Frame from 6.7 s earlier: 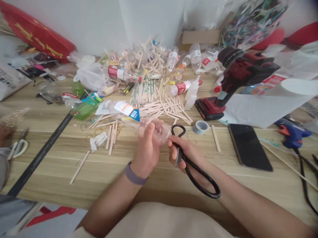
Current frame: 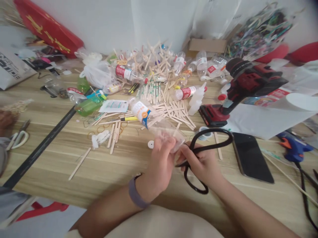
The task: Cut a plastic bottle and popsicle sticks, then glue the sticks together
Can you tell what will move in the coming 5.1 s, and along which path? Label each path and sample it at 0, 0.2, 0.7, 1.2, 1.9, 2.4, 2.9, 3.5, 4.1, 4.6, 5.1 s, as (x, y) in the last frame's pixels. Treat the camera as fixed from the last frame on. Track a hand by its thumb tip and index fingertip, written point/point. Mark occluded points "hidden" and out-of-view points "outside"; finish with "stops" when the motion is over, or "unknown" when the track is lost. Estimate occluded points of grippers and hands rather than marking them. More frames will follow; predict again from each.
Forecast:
clear plastic bottle with blue and orange label: hidden (154, 120) (149, 126) (149, 122) (150, 123) (153, 123) (151, 125) (150, 125) (137, 118) (171, 153) (156, 149)
large black scissors: (196, 157) (197, 169) (178, 156) (178, 152) (183, 157) (186, 155) (180, 148) (181, 160) (191, 180) (197, 147) (182, 146)
right hand: (179, 146)/(180, 160) (182, 146)/(176, 165) (179, 145)/(178, 150) (176, 142)/(177, 149) (166, 144)/(165, 156) (168, 144)/(168, 157) (167, 150)/(169, 157) (163, 145)/(164, 160) (175, 145)/(173, 159) (203, 132)/(182, 134) (185, 151)/(190, 134)

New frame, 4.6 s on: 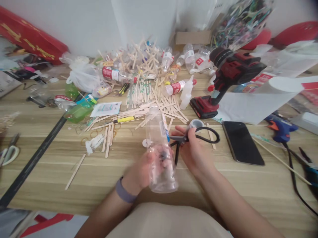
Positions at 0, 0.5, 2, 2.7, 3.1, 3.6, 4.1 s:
clear plastic bottle with blue and orange label: (160, 151) (145, 148) (143, 135) (149, 137) (148, 137) (154, 139) (158, 139)
large black scissors: (188, 141) (174, 142) (183, 167) (185, 166) (185, 163) (188, 165) (189, 160)
left hand: (149, 154)/(168, 152) (131, 147)/(156, 148) (137, 133)/(144, 136) (141, 132)/(151, 134) (137, 130)/(151, 132) (139, 129)/(161, 133) (143, 128)/(166, 133)
right hand: (191, 125)/(173, 130) (176, 146)/(180, 129) (183, 171)/(177, 155) (185, 169)/(180, 154) (186, 164)/(178, 151) (180, 163)/(182, 155) (181, 157)/(185, 149)

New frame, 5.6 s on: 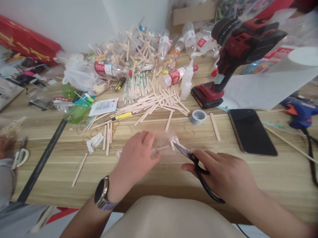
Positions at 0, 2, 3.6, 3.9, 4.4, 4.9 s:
clear plastic bottle with blue and orange label: (152, 147) (146, 174) (153, 171) (150, 171) (147, 175) (146, 177)
large black scissors: (198, 167) (198, 174) (198, 167) (200, 171) (201, 180) (201, 181)
left hand: (156, 152)/(156, 138) (156, 196)/(163, 175) (154, 186)/(169, 156) (150, 187)/(170, 153) (157, 202)/(168, 167) (157, 203)/(169, 170)
right hand: (185, 165)/(196, 163) (190, 168)/(196, 170) (185, 173)/(194, 165) (185, 175)/(194, 163) (186, 188)/(195, 172) (187, 188)/(195, 171)

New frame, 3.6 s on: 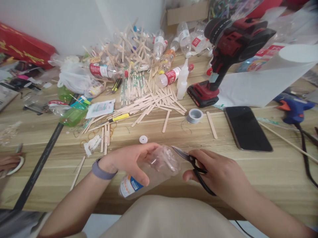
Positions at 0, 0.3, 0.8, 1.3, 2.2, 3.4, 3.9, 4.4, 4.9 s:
clear plastic bottle with blue and orange label: (150, 172) (147, 172) (144, 177) (144, 178) (142, 185) (146, 177) (146, 176) (147, 175) (145, 179)
large black scissors: (195, 165) (197, 169) (198, 179) (198, 180) (200, 177) (202, 180) (201, 178) (199, 173) (203, 174)
left hand: (151, 187)/(166, 156) (147, 188)/(167, 153) (154, 203)/(166, 167) (154, 204)/(166, 170) (149, 209)/(165, 180) (162, 194)/(173, 159) (164, 193)/(171, 153) (166, 192)/(172, 158) (154, 205)/(164, 179)
right hand: (182, 172)/(191, 163) (183, 174)/(191, 162) (183, 187)/(193, 171) (184, 187)/(192, 170) (190, 179)/(199, 174) (190, 185)/(202, 176) (189, 183)/(202, 174) (190, 173)/(200, 169) (191, 181)/(197, 167)

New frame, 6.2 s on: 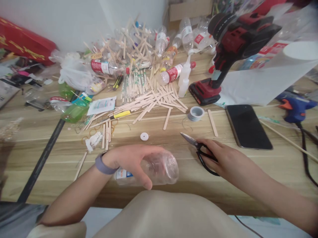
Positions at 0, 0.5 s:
clear plastic bottle with blue and orange label: (147, 169) (147, 140)
large black scissors: (203, 152) (220, 154)
left hand: (155, 196)/(172, 165) (167, 153)/(174, 125)
right hand: (200, 153)/(196, 143) (171, 152)/(172, 132)

